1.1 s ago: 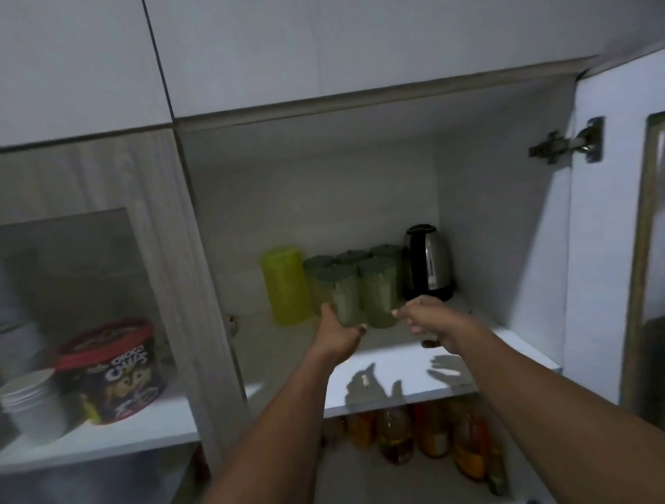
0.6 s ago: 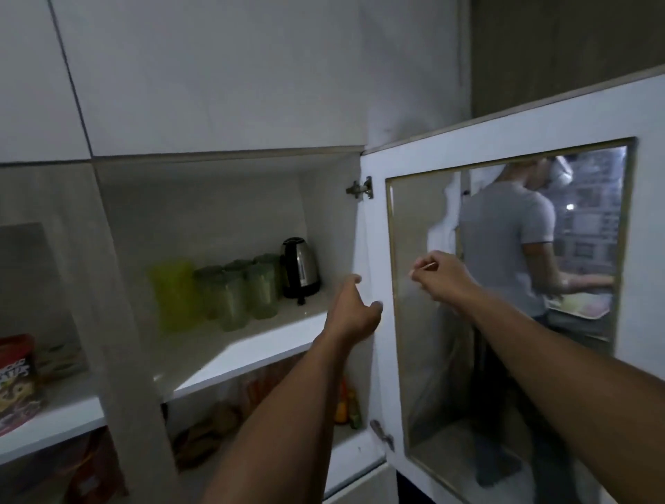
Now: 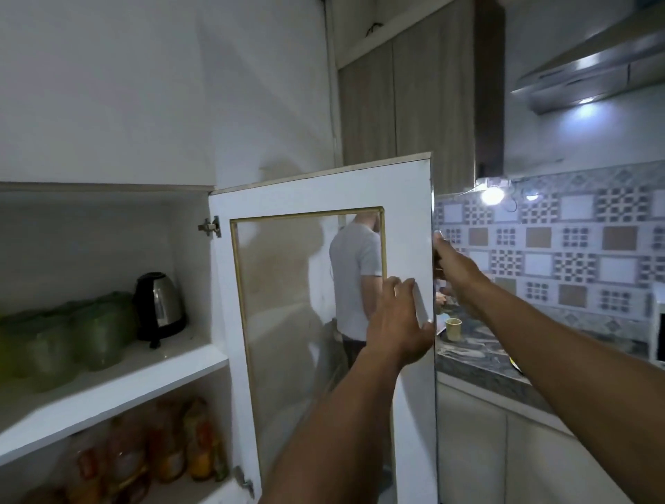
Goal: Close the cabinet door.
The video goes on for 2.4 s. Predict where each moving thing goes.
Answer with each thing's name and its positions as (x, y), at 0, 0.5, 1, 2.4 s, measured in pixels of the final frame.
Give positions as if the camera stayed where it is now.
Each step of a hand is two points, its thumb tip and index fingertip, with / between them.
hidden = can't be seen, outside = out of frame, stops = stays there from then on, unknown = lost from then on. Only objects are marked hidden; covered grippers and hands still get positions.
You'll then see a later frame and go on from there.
wood-framed glass cabinet door: (317, 353) (293, 368) (94, 454) (64, 348)
left hand: (436, 320)/(414, 277) (387, 298)/(349, 265) (37, 368)/outside outside
right hand: (436, 234)/(416, 251) (365, 235)/(352, 257) (92, 270)/(83, 271) outside

